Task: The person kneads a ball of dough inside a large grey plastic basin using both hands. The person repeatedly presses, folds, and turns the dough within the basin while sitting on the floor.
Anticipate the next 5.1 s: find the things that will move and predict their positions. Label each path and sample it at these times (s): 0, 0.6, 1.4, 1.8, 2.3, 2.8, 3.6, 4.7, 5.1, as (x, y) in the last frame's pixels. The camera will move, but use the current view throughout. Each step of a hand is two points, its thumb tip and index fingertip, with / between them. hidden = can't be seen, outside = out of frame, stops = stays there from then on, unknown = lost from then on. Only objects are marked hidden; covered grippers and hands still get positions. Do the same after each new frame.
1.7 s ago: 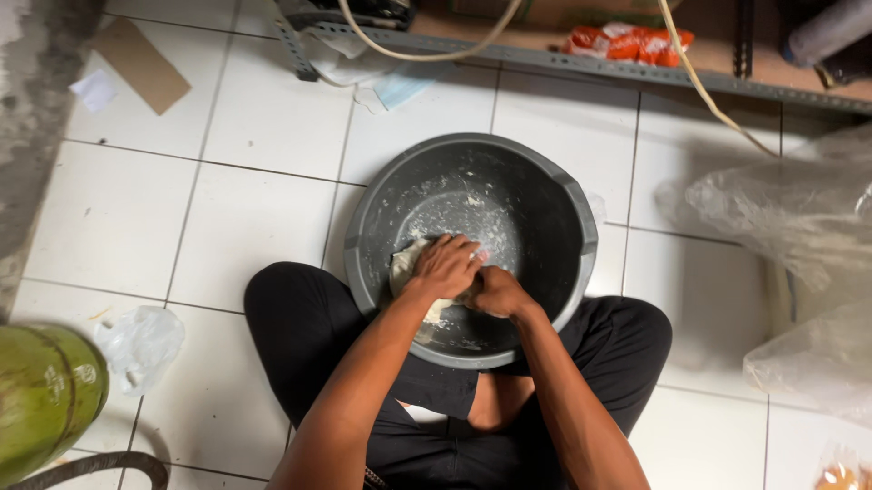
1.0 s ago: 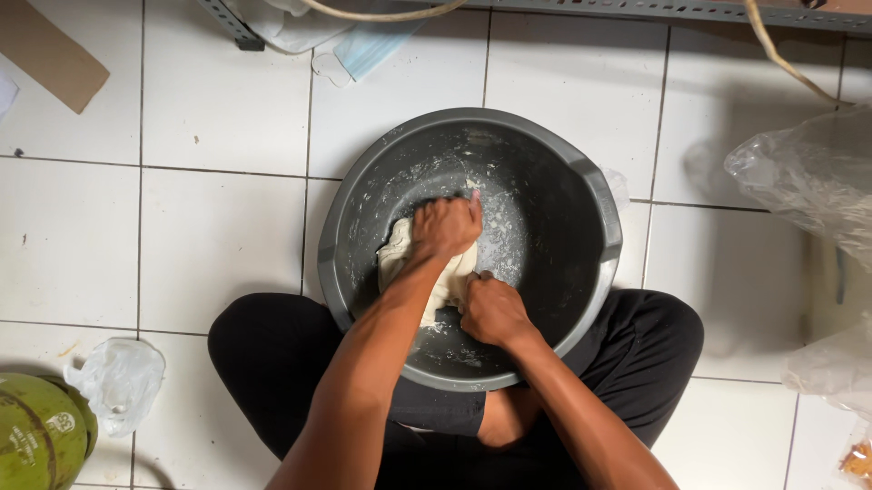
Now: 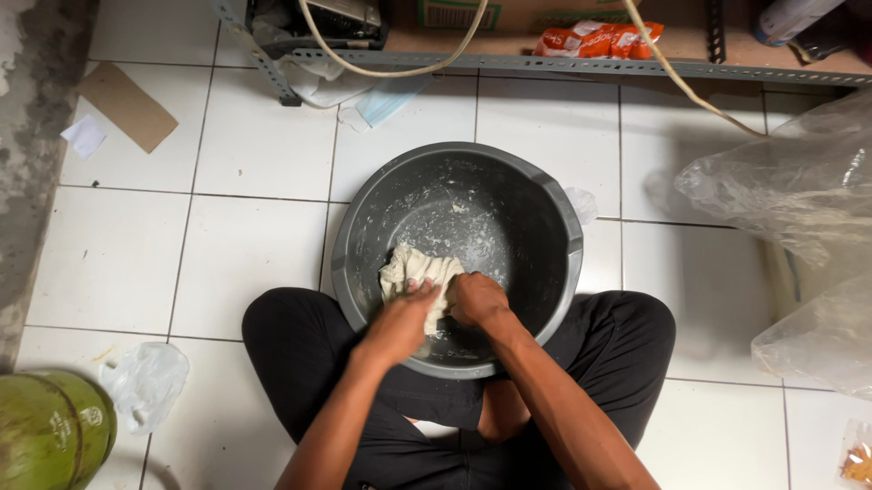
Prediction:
ball of white dough: (422, 279) (428, 290) (429, 275) (423, 285) (428, 297) (422, 299) (412, 300) (429, 291) (416, 293)
left hand: (416, 323)/(441, 293) (458, 245)/(438, 253) (441, 213)/(433, 235) (452, 321)/(433, 296) (428, 294)/(405, 257) (414, 289)/(415, 265) (411, 258)/(405, 262) (427, 258)/(417, 252) (444, 311)/(431, 306)
right hand: (458, 307)/(466, 298) (458, 306)/(467, 298) (455, 309)/(465, 288) (465, 317)/(467, 299) (418, 264)/(432, 261) (436, 317)/(435, 294) (387, 295)/(423, 260) (448, 304)/(464, 263) (455, 302)/(460, 263)

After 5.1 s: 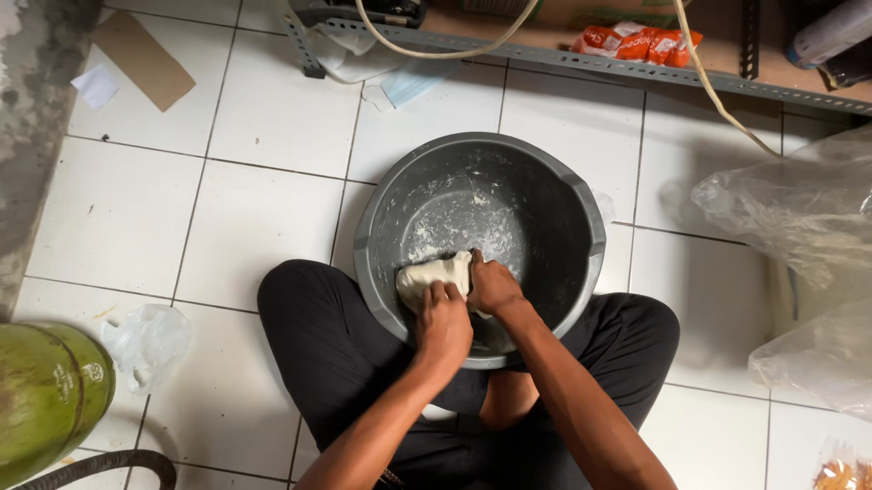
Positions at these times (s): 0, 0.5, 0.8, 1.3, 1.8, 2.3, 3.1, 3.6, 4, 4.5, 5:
ball of white dough: (433, 279) (440, 291) (444, 287) (446, 266) (436, 275) (448, 283) (445, 268) (442, 273) (443, 282) stops
left hand: (460, 299)/(448, 294) (491, 257)/(467, 258) (485, 235)/(464, 254) (471, 193)/(461, 221) (466, 310)/(461, 283) (452, 264)/(440, 239) (479, 215)/(462, 238) (476, 218)/(459, 235) (486, 326)/(452, 292) (421, 270)/(432, 261) (433, 218)/(423, 216)
right hand: (471, 292)/(477, 253) (473, 291)/(478, 267) (469, 288)/(483, 260) (469, 284)/(486, 252) (470, 288)/(479, 255) (471, 284)/(476, 257) (477, 276)/(486, 262) (472, 283)/(484, 259) (479, 301)/(477, 263) (402, 249)/(404, 232) (408, 278)/(407, 259)

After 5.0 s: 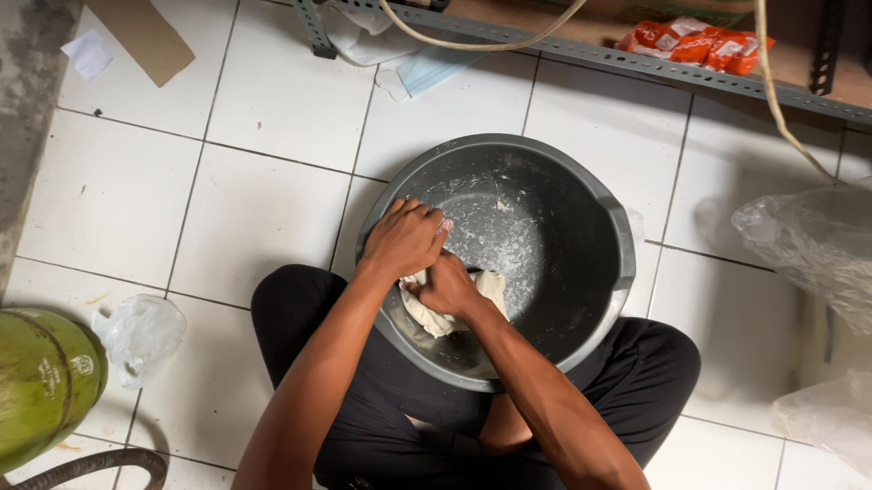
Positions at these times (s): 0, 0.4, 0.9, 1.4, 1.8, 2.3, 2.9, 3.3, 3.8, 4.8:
ball of white dough: (451, 302) (464, 319) (504, 317) (478, 318) (476, 304) (492, 304) (499, 314) (481, 318) (464, 312) (472, 295)
left hand: (444, 232)/(433, 228) (449, 244)/(433, 231) (469, 279)/(452, 258) (458, 312)/(445, 290) (459, 305)/(447, 290) (484, 318)/(469, 276) (465, 287)/(472, 272) (464, 325)/(462, 281) (479, 266)/(451, 288) (488, 285)/(453, 267)
right hand: (412, 291)/(413, 269) (470, 333)/(472, 310) (528, 336)/(546, 295) (452, 287)/(506, 256) (474, 246)/(503, 252) (485, 244)/(502, 250) (460, 347)/(478, 334) (504, 342)/(537, 279) (439, 303)/(487, 280) (487, 319)/(522, 277)

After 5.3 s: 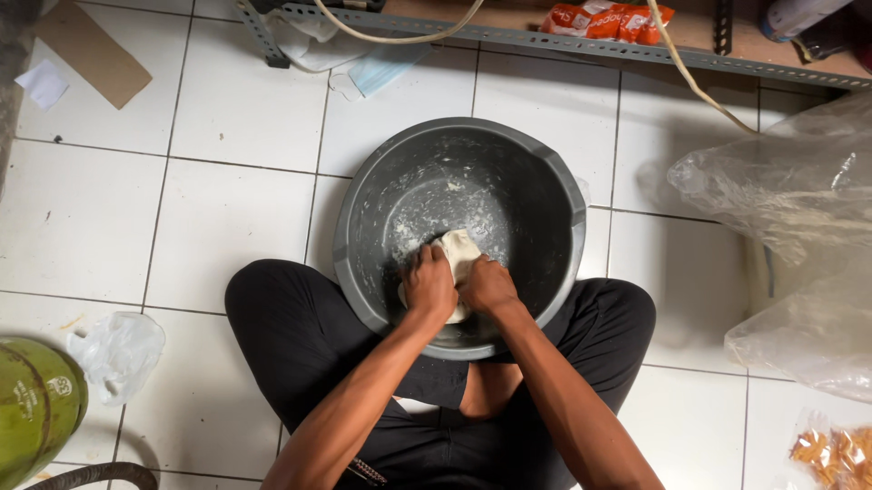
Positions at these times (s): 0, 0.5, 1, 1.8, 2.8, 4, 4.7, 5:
ball of white dough: (454, 265) (447, 274) (444, 289) (445, 307) (442, 287) (440, 301) (446, 295) (426, 287)
left hand: (454, 283)/(435, 254) (442, 245)/(435, 219) (457, 266)/(458, 242) (445, 264)/(427, 263) (449, 224)/(439, 243) (473, 245)/(458, 261) (457, 259)/(453, 261) (460, 324)/(441, 289)
right hand: (464, 286)/(485, 262) (454, 285)/(483, 254) (452, 293)/(478, 264) (457, 274)/(459, 283) (466, 293)/(476, 275) (474, 301)/(474, 268) (479, 282)/(475, 263) (470, 299)/(478, 247)

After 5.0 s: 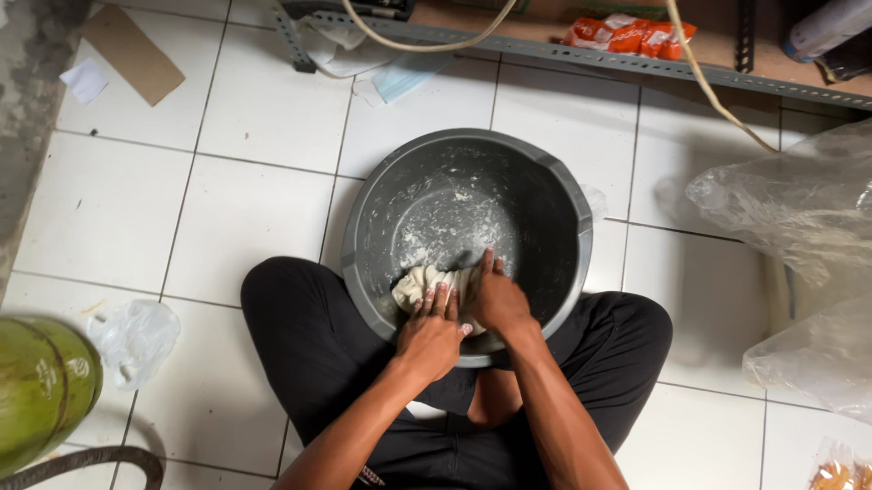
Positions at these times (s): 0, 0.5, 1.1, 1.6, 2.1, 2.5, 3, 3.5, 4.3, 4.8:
left hand: (469, 327)/(451, 291) (430, 318)/(426, 268) (416, 288)/(425, 264) (407, 271)/(407, 268) (421, 251)/(414, 246) (448, 260)/(429, 242) (447, 288)/(441, 269) (450, 261)/(416, 248) (464, 225)/(450, 245) (455, 274)/(446, 266)
right hand: (479, 302)/(488, 251) (458, 274)/(463, 269) (438, 313)/(459, 258) (410, 294)/(442, 264) (425, 269)/(443, 263) (444, 314)/(483, 273) (461, 298)/(480, 282) (470, 300)/(477, 291) (456, 296)/(476, 287) (467, 295)/(476, 290)

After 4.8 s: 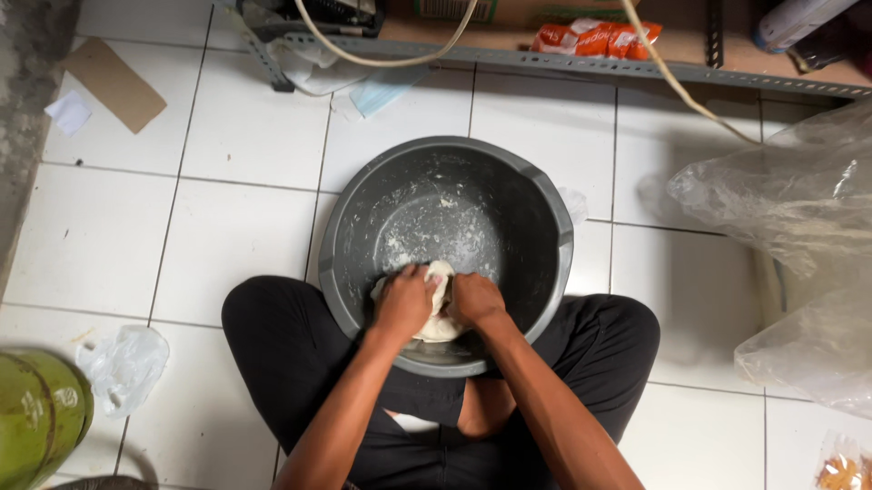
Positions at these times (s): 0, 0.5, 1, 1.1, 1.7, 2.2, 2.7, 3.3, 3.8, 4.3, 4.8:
ball of white dough: (432, 302) (432, 302) (426, 312) (426, 309) (425, 292) (425, 305) (424, 303) (433, 300) (433, 304) (441, 311) (435, 283)
left hand: (435, 282)/(427, 274) (436, 269)/(414, 244) (451, 256)/(438, 256) (456, 252)/(442, 259) (453, 237)/(441, 249) (433, 341)/(429, 309) (418, 322)/(402, 277) (404, 293)/(394, 275) (406, 300)/(411, 287) (466, 265)/(453, 265) (450, 225)/(445, 245)
right hand: (451, 302)/(460, 296) (448, 305)/(460, 291) (452, 296)/(460, 292) (453, 298)/(461, 297) (443, 301)/(464, 291) (439, 321)/(456, 300) (443, 272)/(461, 260) (462, 304)/(456, 287) (469, 299)/(463, 292) (471, 306)/(464, 296) (431, 295)/(465, 271)

